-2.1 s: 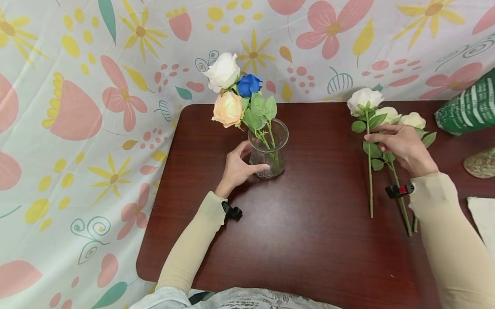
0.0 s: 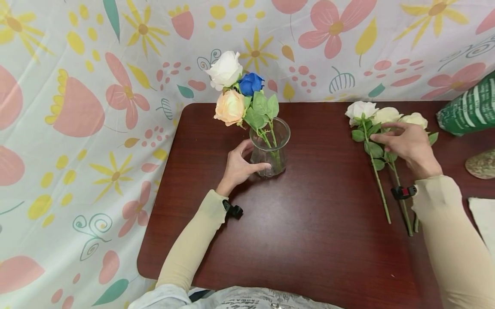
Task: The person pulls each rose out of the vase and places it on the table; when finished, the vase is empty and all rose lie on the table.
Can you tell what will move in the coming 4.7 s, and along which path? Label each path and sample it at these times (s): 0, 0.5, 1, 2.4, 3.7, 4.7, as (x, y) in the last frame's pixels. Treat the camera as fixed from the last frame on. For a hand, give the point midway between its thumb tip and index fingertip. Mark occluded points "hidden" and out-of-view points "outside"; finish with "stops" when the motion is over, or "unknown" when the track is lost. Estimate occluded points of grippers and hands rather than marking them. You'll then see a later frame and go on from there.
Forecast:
blue rose: (251, 83) (251, 83) (251, 83) (251, 83) (252, 80) (264, 56)
right hand: (383, 130) (366, 125) (340, 121) (275, 114) (283, 106) (290, 96)

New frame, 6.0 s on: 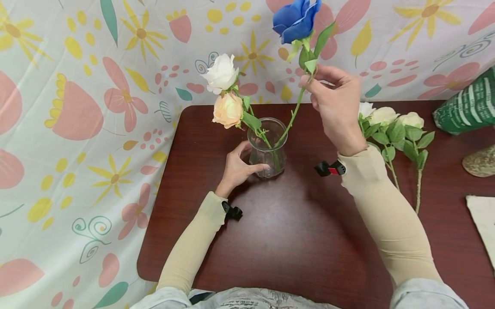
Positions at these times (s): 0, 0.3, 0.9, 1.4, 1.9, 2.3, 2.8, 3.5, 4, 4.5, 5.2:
blue rose: (296, 19) (314, 10) (340, 4) (348, 22) (346, 64) (339, 89) (335, 108) (333, 115) (334, 117) (333, 117) (340, 117)
right hand: (312, 72) (326, 62) (359, 47) (369, 68) (368, 97) (363, 117) (359, 129) (357, 135) (357, 137) (361, 135) (361, 122)

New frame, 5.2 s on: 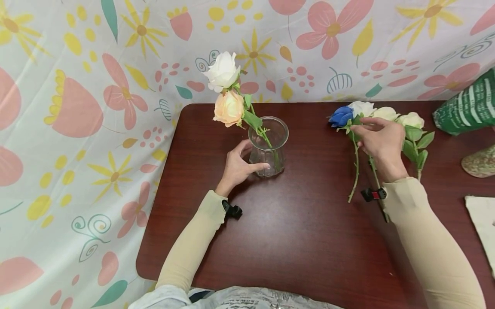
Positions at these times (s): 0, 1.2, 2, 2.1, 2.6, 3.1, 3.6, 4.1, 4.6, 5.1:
white rose: (222, 71) (222, 71) (222, 71) (222, 71) (228, 65) (238, 56) (255, 41) (276, 20) (311, 11) (346, 8)
right hand: (362, 122) (279, 108) (260, 110) (260, 110) (262, 109) (268, 100) (276, 92) (289, 81) (307, 70) (328, 66)

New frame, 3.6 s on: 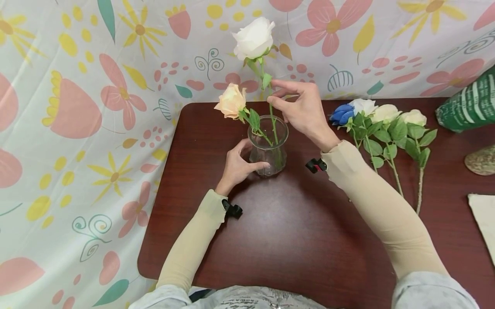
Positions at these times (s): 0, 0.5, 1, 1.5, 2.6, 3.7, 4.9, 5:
white rose: (254, 39) (275, 16) (310, 7) (346, 3) (445, 3) (408, 12) (329, 94) (327, 98)
right hand: (276, 90) (288, 79) (306, 68) (328, 63) (396, 46) (382, 71) (343, 125) (342, 128)

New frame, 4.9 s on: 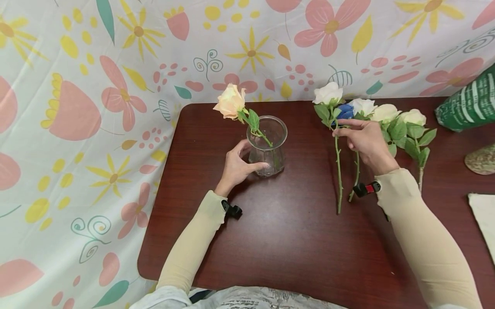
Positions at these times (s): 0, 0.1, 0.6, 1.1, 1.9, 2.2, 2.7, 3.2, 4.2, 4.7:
white rose: (328, 94) (325, 98) (320, 109) (319, 113) stops
right hand: (342, 124) (341, 128) (337, 137) (340, 141) (342, 134) (339, 127) (322, 119) (295, 119) (262, 125) (261, 125)

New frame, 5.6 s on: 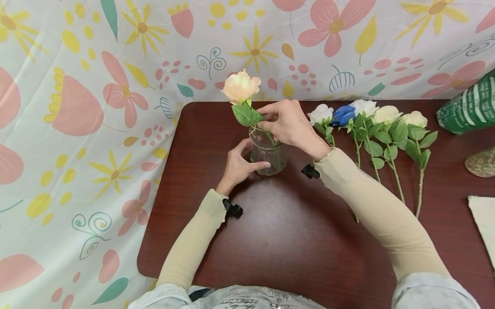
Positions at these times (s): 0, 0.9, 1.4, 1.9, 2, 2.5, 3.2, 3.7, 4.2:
peach rose: (241, 88) (256, 71) (264, 59) (281, 50) (285, 47) (312, 33) (366, 12) (425, 6) (427, 9)
right hand: (264, 119) (272, 109) (276, 100) (286, 94) (288, 93) (303, 83) (336, 64) (376, 49) (388, 63)

